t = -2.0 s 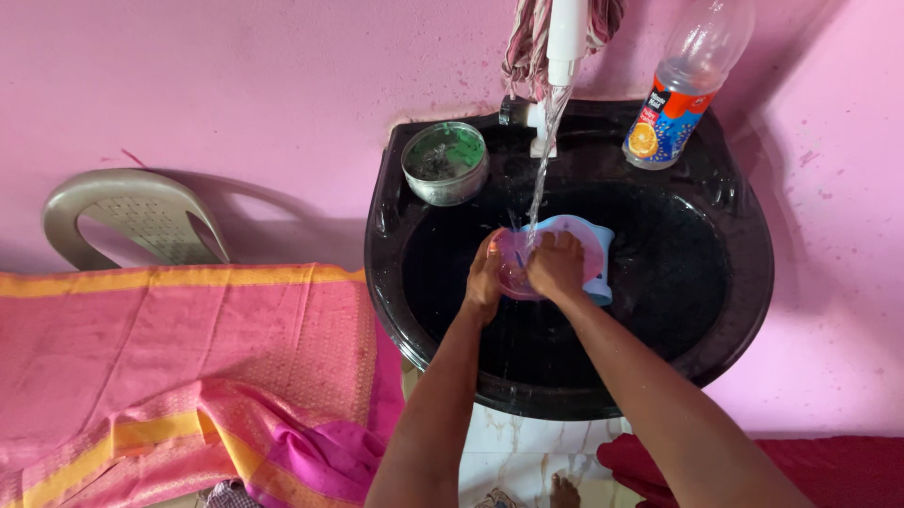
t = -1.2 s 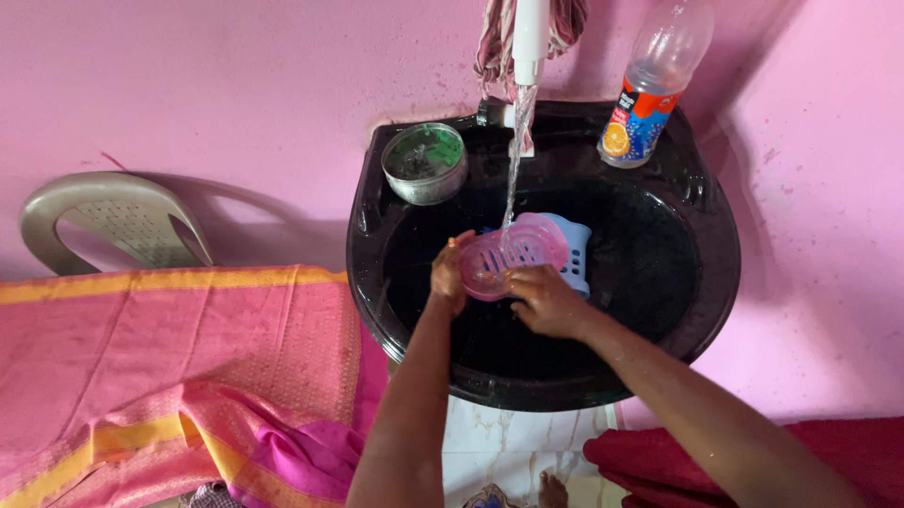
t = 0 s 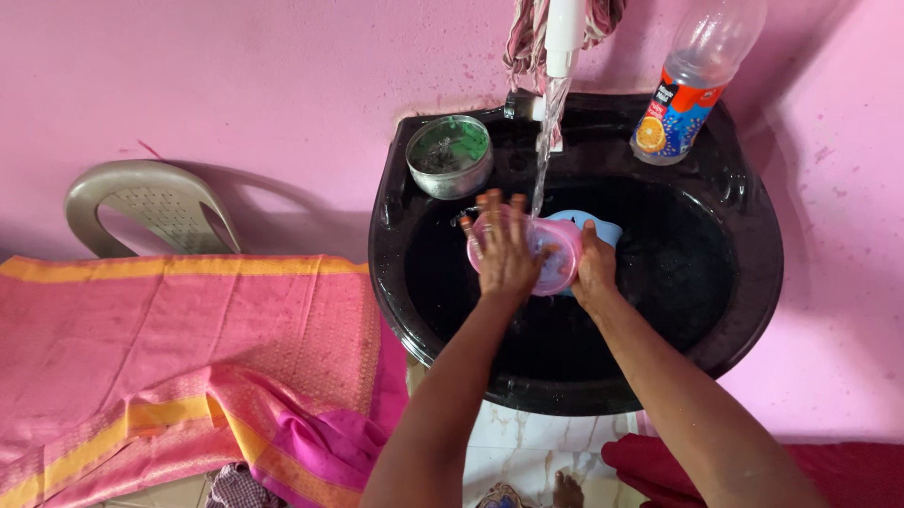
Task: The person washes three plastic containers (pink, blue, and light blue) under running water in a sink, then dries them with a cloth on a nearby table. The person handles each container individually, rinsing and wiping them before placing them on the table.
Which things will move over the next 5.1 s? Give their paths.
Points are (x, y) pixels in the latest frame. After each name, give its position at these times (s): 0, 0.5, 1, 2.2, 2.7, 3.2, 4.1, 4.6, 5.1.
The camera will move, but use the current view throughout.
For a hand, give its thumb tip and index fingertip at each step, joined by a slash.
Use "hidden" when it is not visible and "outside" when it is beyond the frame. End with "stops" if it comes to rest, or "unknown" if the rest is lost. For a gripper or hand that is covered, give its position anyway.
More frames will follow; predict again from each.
pink slotted soap dish: (527, 255) (534, 259) (531, 238) (532, 248) (526, 256) (527, 249) (534, 250) stops
left hand: (554, 244)/(517, 197) (538, 250)/(542, 226) (526, 222)/(501, 230) (520, 254)/(520, 252) (515, 240)/(510, 244) (508, 224)/(504, 235) (509, 238)/(503, 190) (569, 261)/(554, 220) (553, 250)/(519, 218)
right hand: (591, 223)/(566, 232) (589, 214)/(568, 230) (534, 255)/(578, 195) (538, 256)/(532, 250) (529, 257)/(533, 260) (533, 249)/(538, 254) (543, 245)/(539, 244) (559, 243)/(552, 244) (548, 240)/(545, 244)

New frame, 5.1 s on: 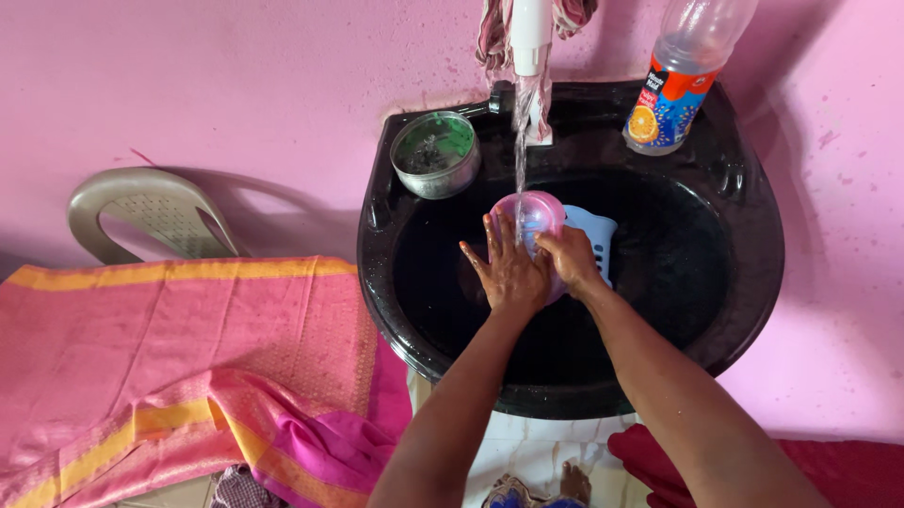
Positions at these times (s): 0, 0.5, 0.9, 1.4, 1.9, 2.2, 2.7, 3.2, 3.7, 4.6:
pink slotted soap dish: (528, 246) (514, 237) (487, 239) (517, 234) (503, 249) (500, 246) (495, 240) (520, 233) stops
left hand: (542, 248)/(508, 216) (540, 288)/(502, 236) (460, 247)/(486, 243) (481, 252)/(494, 236) (474, 235)/(483, 227) (465, 229)/(483, 227) (467, 220)/(471, 214) (483, 215)/(498, 209) (485, 214)/(497, 210) (507, 220)/(490, 208)
right hand: (539, 236)/(536, 241) (516, 249)/(510, 254) (502, 233)/(495, 233) (484, 261)/(474, 238) (479, 258)/(472, 228) (489, 272)/(475, 262) (547, 284)/(528, 286) (498, 245)/(492, 212) (504, 260)/(505, 252) (503, 213)/(514, 187)

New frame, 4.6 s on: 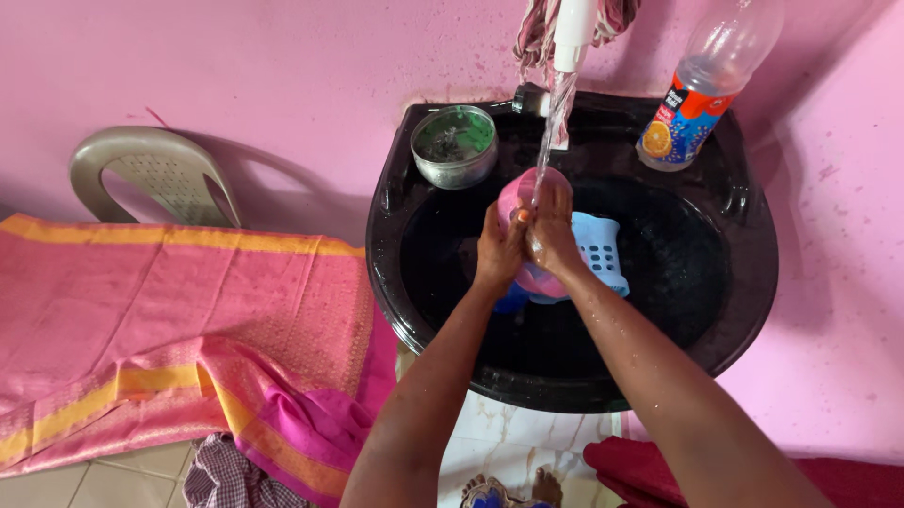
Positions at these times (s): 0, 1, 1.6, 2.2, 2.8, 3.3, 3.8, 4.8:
pink slotted soap dish: (537, 231) (543, 196) (546, 221) (540, 235) (548, 248) (506, 218) (476, 197) (433, 136)
left hand: (525, 212)/(508, 200) (593, 214)/(557, 180) (572, 217)/(507, 171) (503, 216)/(484, 200) (529, 204)/(511, 190) (479, 200)/(455, 176) (460, 177)/(437, 138) (386, 151)/(343, 131)
right hand: (519, 207)/(532, 182) (597, 192)/(589, 209) (595, 204)/(587, 208) (591, 191)/(587, 193) (503, 192)/(494, 184) (540, 229)/(539, 201) (549, 233)/(540, 231) (533, 170)/(524, 159)

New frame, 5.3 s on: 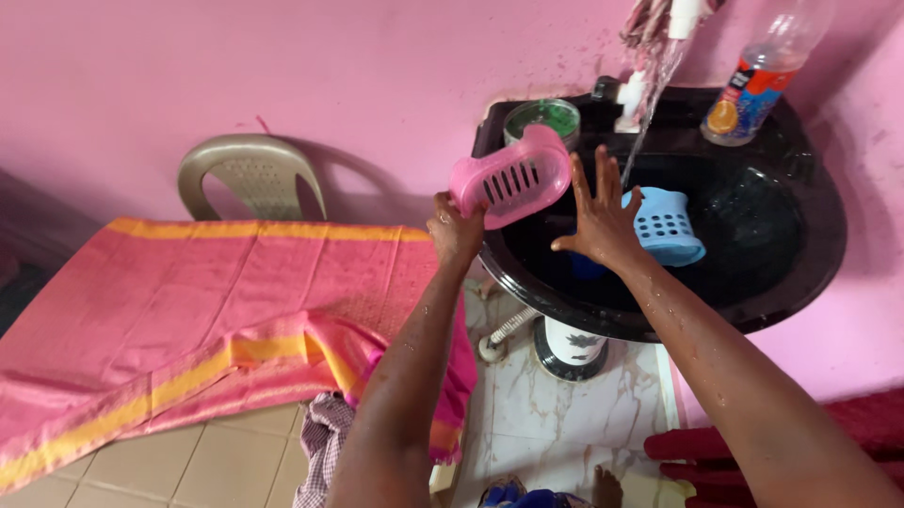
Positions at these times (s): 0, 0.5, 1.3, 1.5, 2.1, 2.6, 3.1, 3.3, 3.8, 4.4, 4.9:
pink slotted soap dish: (511, 179) (408, 221) (236, 440) (246, 448) (251, 456) stops
dark blue hinged plastic box: (586, 262) (586, 262) (586, 262) (586, 262) (586, 262) (586, 262) (581, 255) (580, 250) (594, 208) (592, 202) (610, 204)
left hand: (485, 203)/(450, 194) (387, 234)/(364, 225) (169, 450)/(149, 460) (178, 458)/(159, 468) (262, 343)/(266, 338) (492, 210)/(487, 227) (595, 256)/(561, 243) (596, 264)/(559, 252) (590, 208)/(574, 210) (579, 197)/(566, 194) (580, 196)/(586, 193)
right hand: (557, 249)/(575, 159) (454, 248)/(428, 179) (291, 452)/(262, 386) (303, 447)/(274, 388) (294, 329)/(296, 323) (527, 207)/(528, 203) (592, 208)/(586, 212) (587, 204)/(580, 214) (576, 206)/(585, 184) (585, 213)/(579, 187) (617, 170)/(611, 160)

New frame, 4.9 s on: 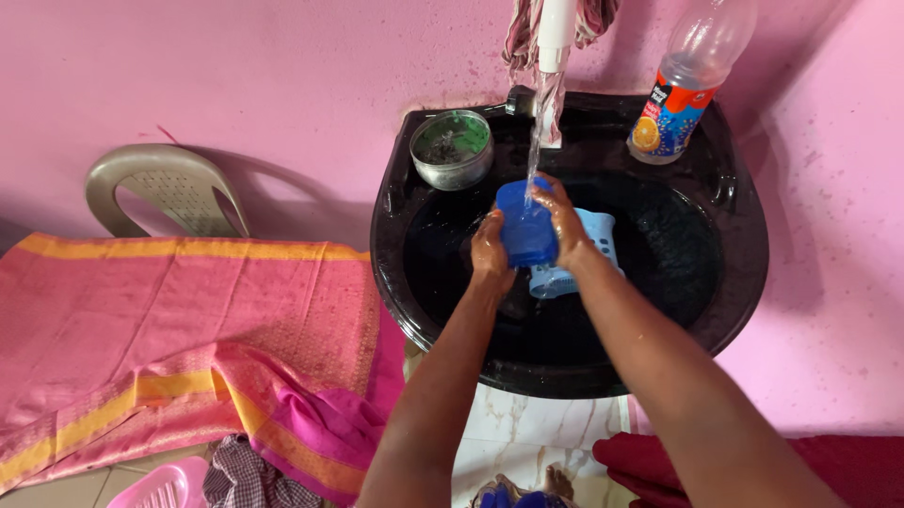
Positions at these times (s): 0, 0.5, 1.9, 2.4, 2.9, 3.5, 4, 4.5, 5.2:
dark blue hinged plastic box: (527, 223) (524, 229) (514, 259) (503, 261) (533, 245) (524, 270) (519, 301) (514, 290) (508, 264)
left hand: (498, 213)/(508, 207) (538, 221)/(493, 214) (522, 269)/(493, 246) (511, 275)/(473, 242) (496, 265)/(497, 247) (474, 249)/(479, 243) (496, 249)/(494, 250) (492, 244)/(483, 241) (467, 241)/(465, 244)
right hand: (534, 186)/(533, 171) (551, 210)/(555, 195) (515, 254)/(506, 234) (506, 264)/(516, 221) (553, 234)/(561, 210) (542, 235)/(540, 228) (501, 264)/(509, 240) (511, 246)/(529, 244) (484, 282)/(475, 275)

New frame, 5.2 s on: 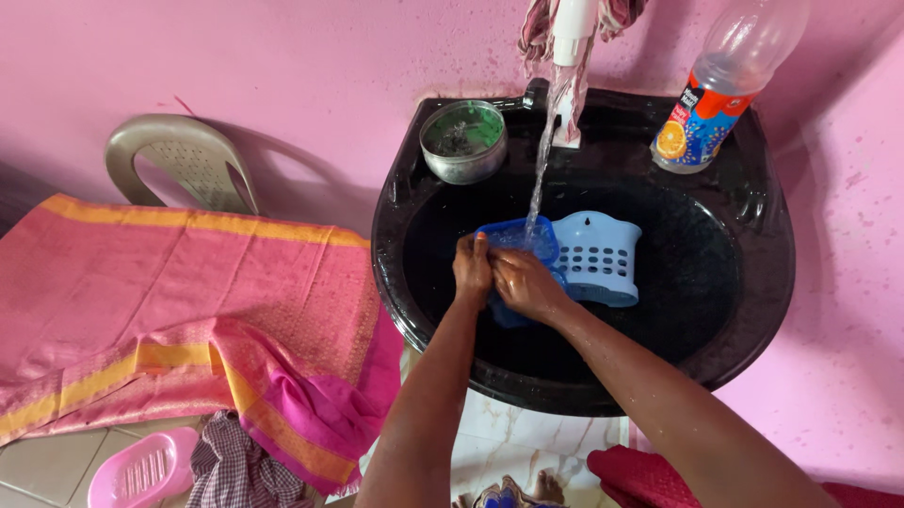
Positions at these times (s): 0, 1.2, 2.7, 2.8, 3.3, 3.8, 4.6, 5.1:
dark blue hinged plastic box: (521, 260) (503, 232) (525, 241) (514, 240) (484, 211) (459, 265) (431, 138) (411, 193)
left hand: (481, 233)/(479, 235) (504, 250)/(499, 245) (510, 257)/(500, 229) (497, 254)/(487, 231) (455, 247)/(455, 233) (420, 260)/(409, 222) (382, 254)/(367, 217) (344, 262)/(324, 225)
right hand: (495, 276)/(487, 267) (510, 263)/(508, 226) (534, 240)/(541, 203) (532, 249)/(544, 212) (496, 223)/(504, 177) (473, 276)/(468, 235) (436, 156)/(467, 108) (415, 207)/(432, 163)

